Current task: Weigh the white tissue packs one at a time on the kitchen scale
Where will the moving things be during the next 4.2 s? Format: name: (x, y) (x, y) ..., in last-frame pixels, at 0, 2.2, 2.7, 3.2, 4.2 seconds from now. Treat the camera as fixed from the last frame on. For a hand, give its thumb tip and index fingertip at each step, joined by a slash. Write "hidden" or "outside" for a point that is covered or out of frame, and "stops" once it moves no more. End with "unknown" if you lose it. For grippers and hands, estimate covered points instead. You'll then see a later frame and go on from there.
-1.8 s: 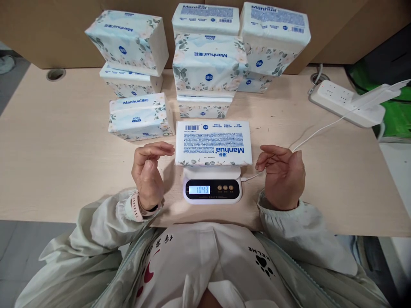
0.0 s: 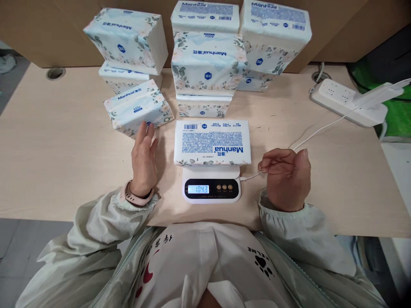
white Manhua tissue pack: (138, 109) (143, 111) (104, 90) (211, 146) (211, 142)
left hand: (146, 137)/(148, 123) (116, 117)/(121, 108) outside/(64, 90) (168, 154)/(182, 124) (143, 139)/(160, 144)
right hand: (309, 145)/(267, 157) (165, 129)/(165, 111) (152, 154)/(142, 71) (247, 179)/(249, 144) (335, 141)/(295, 137)

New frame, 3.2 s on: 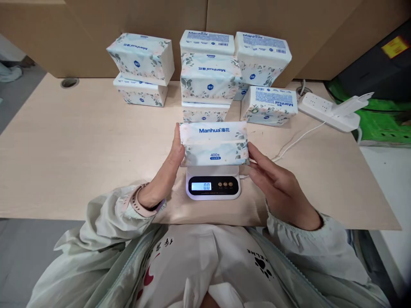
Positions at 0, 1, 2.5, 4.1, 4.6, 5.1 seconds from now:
white Manhua tissue pack: (214, 144) (296, 86) stops
white Manhua tissue pack: (141, 57) (141, 57) (141, 57) (141, 57) (140, 61) (131, 89)
left hand: (180, 147)/(190, 124) (156, 136)/(168, 143) (160, 137)/(174, 156) unknown
right hand: (247, 171)/(247, 141) (317, 139)/(285, 137) (313, 139)/(277, 141) (298, 95)/(272, 84) (147, 58)/(171, 60) (137, 102)/(166, 83)

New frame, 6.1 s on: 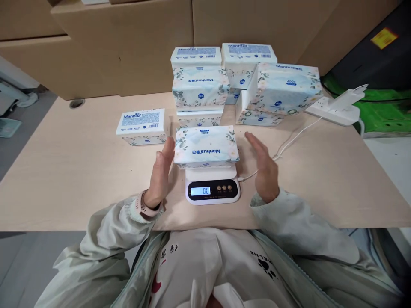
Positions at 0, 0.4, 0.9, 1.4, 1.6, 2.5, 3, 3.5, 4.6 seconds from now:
white Manhua tissue pack: (206, 146) (207, 146) (207, 146) (207, 146) (207, 146) (207, 146) (207, 146) (207, 146) (253, 130)
left hand: (159, 150)/(177, 135) (152, 149)/(171, 139) (150, 148)/(168, 142) (152, 148)/(168, 143) (152, 147)/(169, 145) (152, 147)/(169, 146) (152, 147)/(169, 146) (150, 148)/(168, 147) (220, 155)/(226, 130)
right hand: (260, 155)/(247, 135) (308, 136)/(266, 132) (317, 138)/(264, 135) (317, 140)/(264, 136) (317, 140)/(264, 136) (316, 139)/(266, 137) (322, 139)/(266, 137) (318, 135)/(266, 138) (265, 149)/(279, 123)

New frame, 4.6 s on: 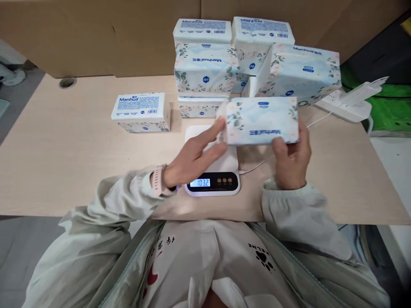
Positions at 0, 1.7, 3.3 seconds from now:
white Manhua tissue pack: (260, 121) (273, 133) (273, 133)
white Manhua tissue pack: (141, 112) (209, 134) (302, 101)
left hand: (224, 146)/(231, 119) (164, 160)/(172, 131) (154, 142)/(172, 147)
right hand: (271, 142)/(288, 115) (253, 155)/(243, 133) (284, 150)/(256, 144)

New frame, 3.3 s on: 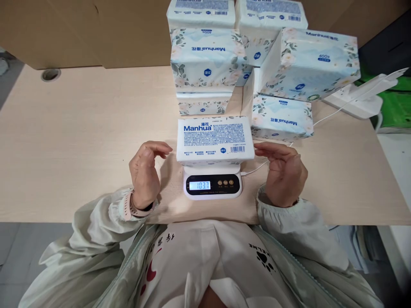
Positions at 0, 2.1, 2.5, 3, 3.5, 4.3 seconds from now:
white Manhua tissue pack: (207, 59) (219, 113) (218, 138) stops
left hand: (148, 147)/(169, 150) (160, 138)/(180, 99) (169, 166)/(176, 129) (160, 162)/(167, 133) (163, 160)/(170, 134) (162, 159)/(170, 134)
right hand: (293, 154)/(262, 146) (270, 147)/(268, 107) (264, 167)/(258, 140) (287, 171)/(267, 149) stops

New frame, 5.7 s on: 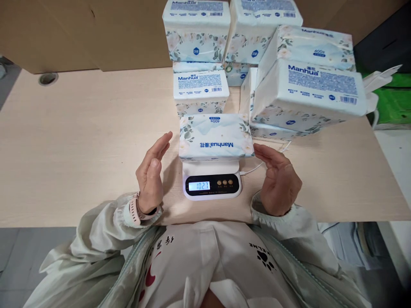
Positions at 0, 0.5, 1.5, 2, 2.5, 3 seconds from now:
white Manhua tissue pack: (216, 137) (216, 137) (188, 121) (124, 107) (126, 104) (126, 104)
white Manhua tissue pack: (201, 92) (201, 92) (201, 92) (201, 92) (198, 94) (207, 134)
right hand: (285, 167)/(262, 148) (286, 164)/(262, 147) (229, 143)/(222, 116) (140, 120)/(152, 120) (214, 80)/(217, 73) (251, 164)/(254, 118)

